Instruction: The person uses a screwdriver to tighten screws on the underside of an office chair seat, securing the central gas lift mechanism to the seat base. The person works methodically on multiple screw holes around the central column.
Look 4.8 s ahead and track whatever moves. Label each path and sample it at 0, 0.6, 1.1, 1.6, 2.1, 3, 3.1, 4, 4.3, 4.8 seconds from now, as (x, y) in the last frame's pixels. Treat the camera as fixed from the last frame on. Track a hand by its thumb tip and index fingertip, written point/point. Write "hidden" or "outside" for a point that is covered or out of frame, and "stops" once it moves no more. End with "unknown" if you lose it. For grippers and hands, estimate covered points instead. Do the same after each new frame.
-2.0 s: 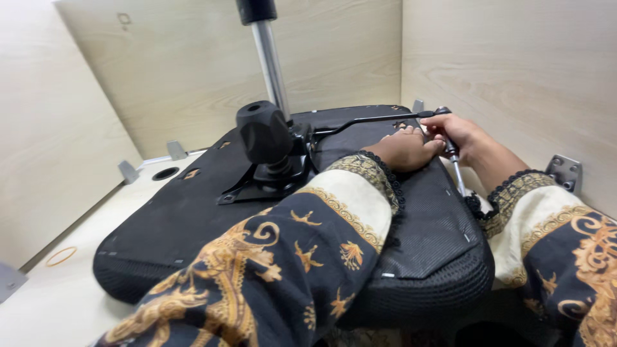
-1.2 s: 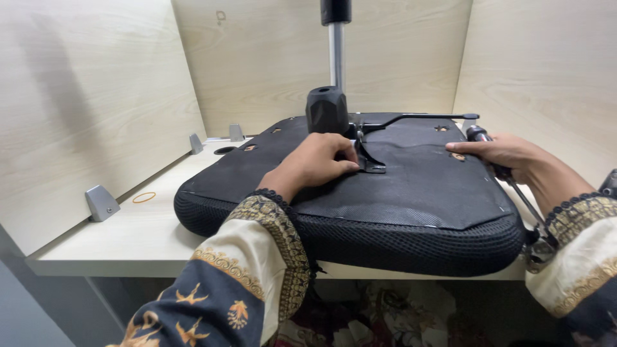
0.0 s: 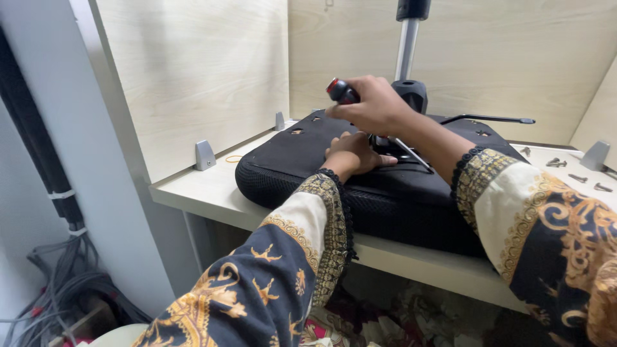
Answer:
red and black screwdriver: (371, 118) (482, 120) (451, 127) (439, 124) (449, 123) (453, 126) (451, 129) (460, 102) (463, 85) (361, 140)
black chair tilt mechanism with knob and gas lift column: (407, 108) (413, 127) (407, 121) (402, 118) (392, 119) (402, 114) stops
left hand: (398, 163)/(371, 141) (399, 169)/(366, 166) (396, 162)/(367, 145) (381, 145)/(365, 145) (359, 129)/(368, 143) (366, 133)/(367, 126) (365, 134)/(366, 128) (364, 134)/(366, 128) (366, 134)/(368, 130) (361, 114)/(366, 131)
right hand: (330, 112)/(342, 108) (441, 82)/(443, 100) (422, 61)/(432, 95) (393, 98)/(416, 102) (407, 97)/(416, 97) (418, 102)/(438, 103) (417, 109)/(437, 108) (512, 60)/(486, 84) (513, 34)/(493, 61) (354, 151)/(364, 118)

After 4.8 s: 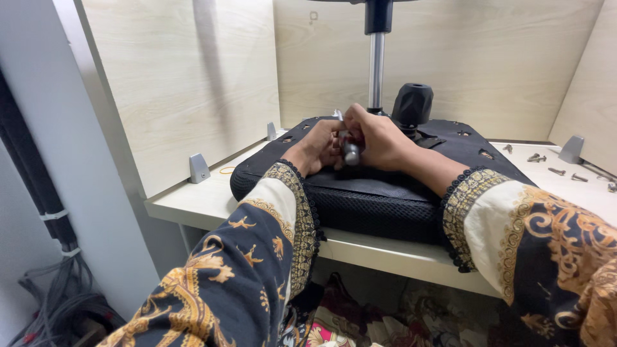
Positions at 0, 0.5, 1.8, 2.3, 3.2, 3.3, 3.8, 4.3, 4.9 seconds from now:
red and black screwdriver: (349, 147) (341, 131) (326, 146) (327, 143) (320, 142) stops
left hand: (349, 122)/(354, 137) (343, 145)/(340, 128) (331, 155)/(325, 143) (331, 152)/(326, 141) (311, 128)/(297, 137) (315, 138)/(299, 137) (320, 146)/(302, 138) (313, 156)/(299, 139) (313, 133)/(297, 140)
right hand: (342, 157)/(350, 126) (399, 116)/(447, 102) (392, 136)/(429, 123) stops

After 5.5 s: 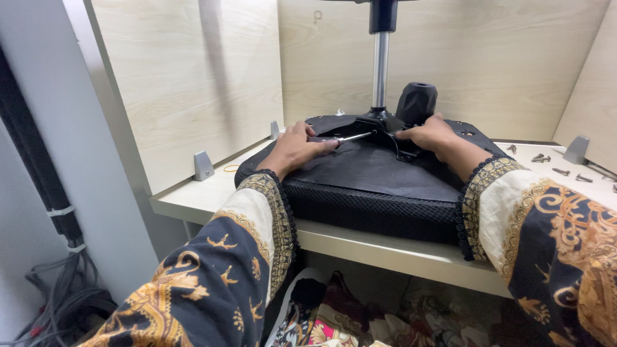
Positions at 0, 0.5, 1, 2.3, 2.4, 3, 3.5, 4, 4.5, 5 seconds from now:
left hand: (332, 145)/(310, 137) (330, 153)/(312, 136) (314, 156)/(304, 132) (311, 125)/(293, 132) (314, 129)/(294, 126) (315, 145)/(297, 124) (313, 135)/(299, 128) (316, 139)/(301, 134) (321, 139)/(301, 127) (317, 131)/(300, 122)

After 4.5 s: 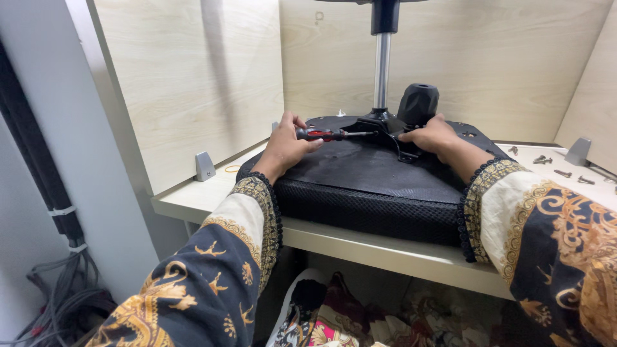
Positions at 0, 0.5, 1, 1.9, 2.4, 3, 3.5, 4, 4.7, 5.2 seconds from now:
left hand: (321, 139)/(302, 127) (317, 131)/(301, 122) (317, 127)/(302, 131) (318, 130)/(302, 129) (315, 133)/(306, 134) (316, 128)/(304, 134) (319, 128)/(304, 136) (314, 125)/(308, 144) (320, 132)/(308, 138) (317, 131)/(306, 135)

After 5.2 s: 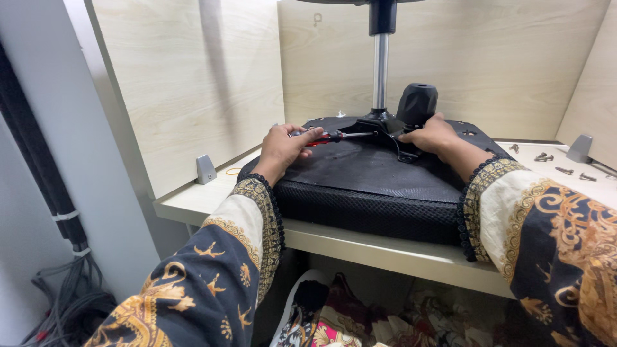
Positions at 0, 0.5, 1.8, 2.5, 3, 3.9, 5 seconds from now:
left hand: (317, 132)/(306, 136) (311, 155)/(310, 134) (316, 139)/(307, 131) (307, 132)/(302, 133) (311, 154)/(316, 137) (315, 143)/(309, 131) (306, 126)/(311, 141)

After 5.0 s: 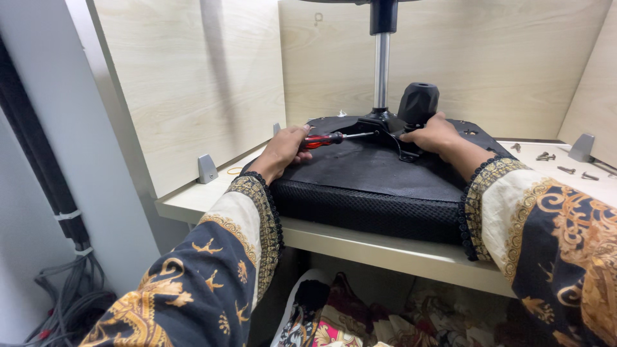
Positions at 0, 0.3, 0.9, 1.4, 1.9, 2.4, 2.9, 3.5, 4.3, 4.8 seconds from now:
red and black screwdriver: (325, 140) (325, 139) (327, 145) (301, 127) (316, 140) (318, 139) (319, 139) (319, 139) (308, 101) (312, 126)
left hand: (306, 125)/(311, 140) (310, 149)/(308, 127) (320, 162)/(322, 143) (301, 136)/(301, 135) (311, 145)/(311, 141) (317, 145)/(315, 142) (317, 144)/(315, 142) (319, 138)/(311, 152) (312, 114)/(313, 108) (338, 121)/(316, 126)

